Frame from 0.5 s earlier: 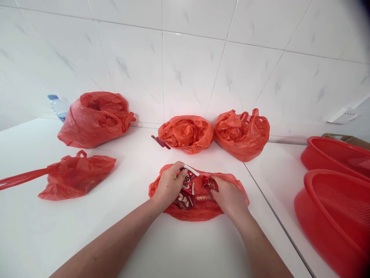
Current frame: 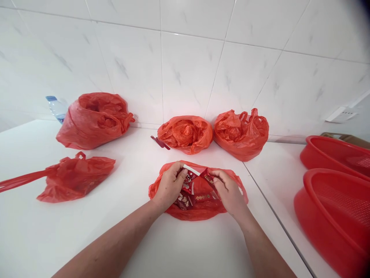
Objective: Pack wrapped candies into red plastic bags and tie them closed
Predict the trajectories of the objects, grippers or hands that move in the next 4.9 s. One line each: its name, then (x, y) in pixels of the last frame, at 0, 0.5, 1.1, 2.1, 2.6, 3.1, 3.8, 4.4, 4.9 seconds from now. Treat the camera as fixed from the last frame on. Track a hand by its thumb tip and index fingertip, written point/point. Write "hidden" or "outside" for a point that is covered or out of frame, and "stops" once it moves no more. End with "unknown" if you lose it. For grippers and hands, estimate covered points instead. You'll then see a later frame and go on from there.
red and white candy packet: (187, 180) (187, 187) (187, 194) (185, 193) (186, 193) (189, 197) (187, 200) (188, 195) (187, 189)
dark red candy with gold print: (209, 178) (207, 179) (201, 182) (200, 182) (201, 182) (202, 183) (205, 179) (198, 176) (202, 192)
left hand: (185, 171)/(188, 173) (191, 173)/(190, 178) (193, 181)/(190, 186) (189, 180)/(189, 186) (191, 180)/(193, 185) (193, 182)/(192, 190) (188, 181)/(190, 192) (194, 181)/(198, 182) (197, 180)/(201, 174)
right hand: (215, 179)/(209, 176) (214, 177)/(207, 176) (208, 182)/(208, 188) (205, 184)/(207, 190) (205, 184)/(205, 184) (206, 182)/(203, 179) (214, 175)/(208, 191) (206, 182)/(204, 186) (216, 203)/(212, 199)

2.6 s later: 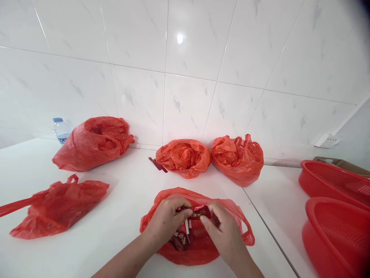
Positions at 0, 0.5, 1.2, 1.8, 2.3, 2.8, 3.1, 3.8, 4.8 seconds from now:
red and white candy packet: (183, 227) (187, 232) (185, 236) (186, 229) (185, 221) (188, 211) (193, 212) (191, 219) (182, 214)
dark red candy with gold print: (200, 212) (201, 215) (204, 210) (197, 206) (201, 225) (201, 225) (201, 225) (201, 225) hidden
slim dark red candy bar: (199, 232) (199, 232) hidden hidden (204, 235) (214, 208) (214, 217) hidden hidden
left hand: (189, 211)/(192, 217) (191, 213)/(190, 223) (186, 212)/(187, 225) (193, 212)/(197, 212) (196, 209)/(199, 202) (202, 191)/(197, 197) (205, 189)/(201, 198) (193, 210)/(194, 214) (177, 201)/(186, 195)
right hand: (204, 215)/(204, 215) (205, 213)/(201, 209) (213, 204)/(208, 224) (206, 213)/(203, 217) (216, 239)/(212, 234) (218, 217)/(219, 213) (214, 207)/(213, 213) (211, 208)/(208, 208) (212, 213)/(210, 204)

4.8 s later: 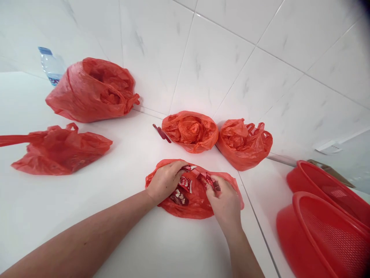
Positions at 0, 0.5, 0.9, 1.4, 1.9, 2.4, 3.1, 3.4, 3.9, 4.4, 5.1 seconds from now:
red and white candy packet: (207, 180) (187, 183) (199, 185) (208, 182) (199, 193) (197, 194) (202, 184) (196, 196) (196, 196) (201, 191) (201, 190)
brown candy packet with white lettering: (180, 198) (180, 198) (180, 198) (180, 198) (180, 198) (180, 198) (186, 200) (204, 188) (200, 189) (187, 199) (187, 199)
left hand: (181, 169)/(190, 166) (181, 169)/(189, 165) (178, 172)/(192, 173) (180, 172)/(191, 173) (179, 172)/(190, 173) (185, 180)/(184, 183) (180, 168)/(186, 167) (186, 175)/(195, 174) (190, 183)/(195, 186) (187, 180)/(188, 186) (180, 180)/(191, 175)
right hand: (212, 186)/(210, 178) (192, 190)/(185, 181) (210, 185)/(205, 181) (220, 180)/(217, 177) (218, 188)/(210, 186) (202, 187)/(199, 180) (186, 200)/(188, 200) (199, 188)/(199, 184) (199, 188)/(198, 191) (213, 182)/(208, 184) (200, 190)/(200, 178)

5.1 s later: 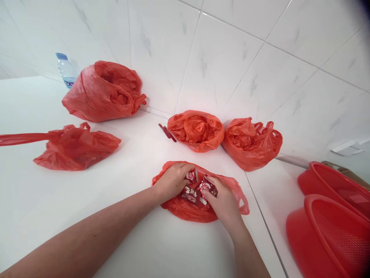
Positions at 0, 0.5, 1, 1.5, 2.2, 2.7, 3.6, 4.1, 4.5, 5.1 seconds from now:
red plastic bag: (199, 194) (199, 194) (199, 194) (204, 196) (219, 214) (263, 234) (296, 202) (273, 229) (263, 217) (230, 195)
left hand: (186, 179)/(196, 174) (188, 179)/(198, 173) (191, 175)/(198, 178) (199, 210)/(208, 188) (172, 192)/(182, 166) (203, 132)/(194, 115) (232, 122)/(238, 118) (205, 124)/(196, 125) (187, 135)/(181, 131) (224, 188)/(226, 164)
right hand: (205, 189)/(205, 177) (214, 186)/(210, 182) (224, 180)/(221, 176) (229, 179)/(226, 177) (259, 191)/(266, 181) (312, 172)/(295, 173) (298, 148)/(292, 137) (290, 153)/(298, 134) (294, 165)/(281, 157) (230, 173)/(225, 161)

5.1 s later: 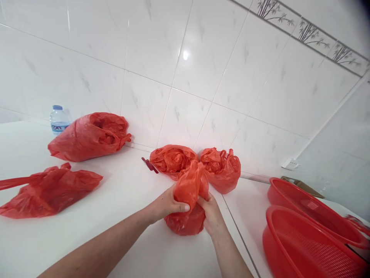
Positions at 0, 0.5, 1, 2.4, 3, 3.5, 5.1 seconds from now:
red plastic bag: (187, 205) (183, 219) (176, 227) (177, 229) (181, 238) (179, 229) (185, 199)
left hand: (190, 205)/(194, 187) (173, 192)/(180, 195) unknown
right hand: (198, 194)/(196, 185) (208, 194)/(202, 211) (179, 211)/(179, 195) (182, 213)/(182, 204) (186, 214)/(185, 208) (183, 209)/(183, 207) (185, 213)/(182, 220)

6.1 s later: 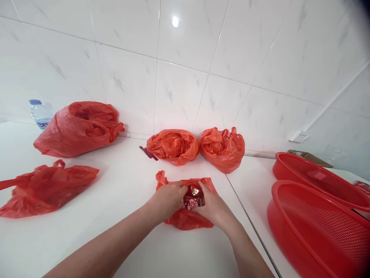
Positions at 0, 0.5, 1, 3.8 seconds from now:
red and white candy packet: (191, 203) (189, 199) (188, 200) (184, 190)
right hand: (195, 207)/(199, 182) (204, 191)/(201, 190) (190, 207)/(191, 184) (194, 194)/(190, 193)

